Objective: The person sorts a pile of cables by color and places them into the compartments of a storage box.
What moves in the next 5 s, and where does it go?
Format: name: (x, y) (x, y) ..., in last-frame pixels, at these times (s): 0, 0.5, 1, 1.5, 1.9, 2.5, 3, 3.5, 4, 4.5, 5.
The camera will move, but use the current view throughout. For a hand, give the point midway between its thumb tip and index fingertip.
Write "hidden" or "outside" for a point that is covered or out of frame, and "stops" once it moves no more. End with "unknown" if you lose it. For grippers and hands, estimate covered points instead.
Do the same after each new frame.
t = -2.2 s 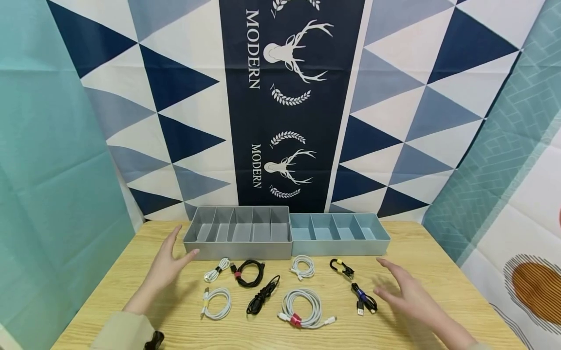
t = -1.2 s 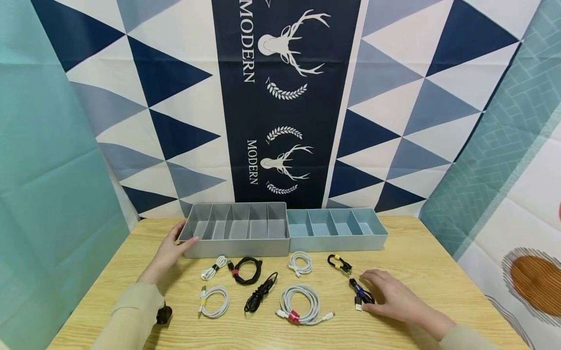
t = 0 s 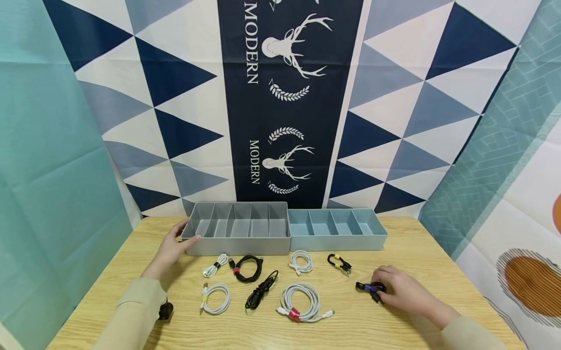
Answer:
black cable with blue tie: (372, 290) (373, 284) (372, 274) (369, 262) (365, 247) (353, 226) (347, 213) (336, 204) (328, 205) (318, 211) (311, 216)
right hand: (384, 290) (384, 284) (383, 273) (380, 261) (375, 247) (364, 226) (358, 213) (346, 205) (338, 204) (329, 211) (322, 215)

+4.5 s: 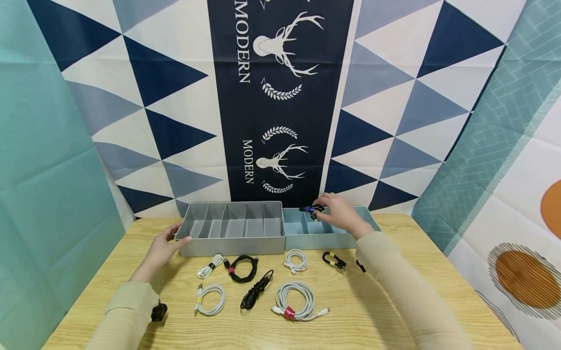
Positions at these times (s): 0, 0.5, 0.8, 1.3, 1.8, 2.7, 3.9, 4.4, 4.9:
black cable with blue tie: (312, 210) (306, 215) (304, 217) (302, 220) (301, 220) (300, 225) stops
right hand: (323, 210) (316, 214) (313, 217) (314, 218) (313, 218) (309, 220) (323, 210) (330, 210) (339, 215)

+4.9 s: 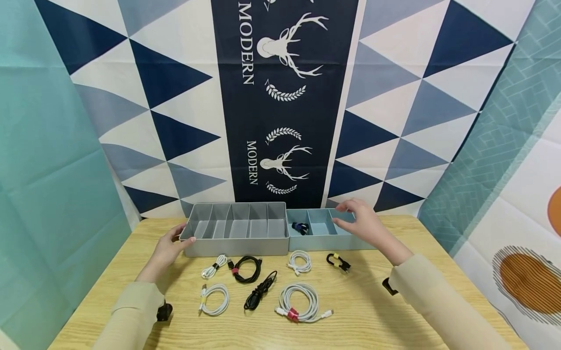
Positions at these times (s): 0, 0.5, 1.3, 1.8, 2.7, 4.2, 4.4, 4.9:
right hand: (343, 216) (350, 226) (349, 247) (349, 255) (353, 267) (358, 260) (359, 258) (359, 253)

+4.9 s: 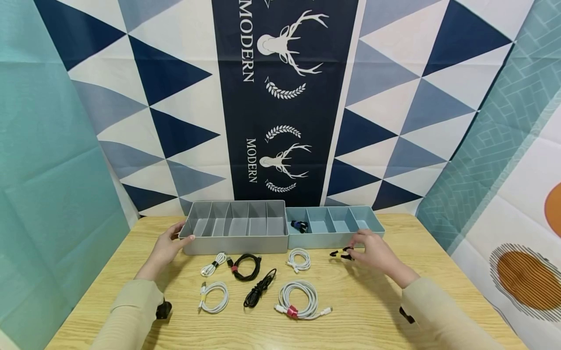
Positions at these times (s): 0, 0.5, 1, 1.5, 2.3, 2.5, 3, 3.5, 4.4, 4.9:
black cable with yellow tie: (342, 253) (344, 244) (344, 232) (339, 222) (332, 213) (330, 210) (327, 208) (326, 211) (322, 218) (322, 220)
right hand: (358, 251) (359, 242) (358, 229) (354, 218) (347, 208) (346, 206) (342, 204) (341, 207) (337, 215) (337, 217)

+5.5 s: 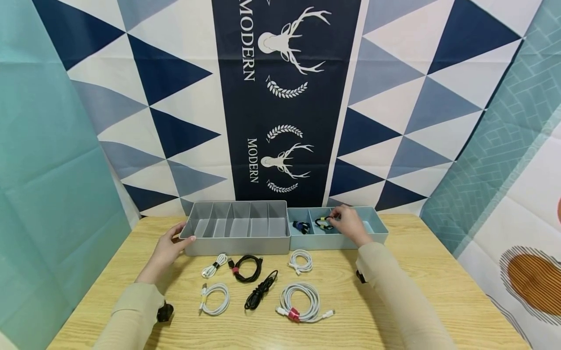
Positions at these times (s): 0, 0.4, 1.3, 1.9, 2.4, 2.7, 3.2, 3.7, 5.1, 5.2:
right hand: (339, 219) (339, 220) (344, 212) (347, 207) (346, 208) (342, 213) (330, 223) (315, 233) (283, 268) (283, 269)

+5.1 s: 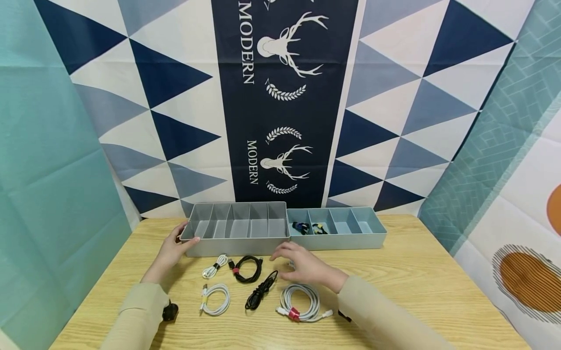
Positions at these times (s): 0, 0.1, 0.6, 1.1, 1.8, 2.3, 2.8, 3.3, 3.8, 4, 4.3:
long bundled black cable: (261, 291) (261, 291) (261, 291) (260, 291) (259, 294) (260, 292) (266, 292) (275, 285) (283, 274) (288, 267) (292, 258)
right hand: (283, 268) (283, 269) (283, 275) (282, 278) (285, 278) (284, 276) (287, 272) (293, 264) (302, 256) (306, 249) (311, 240)

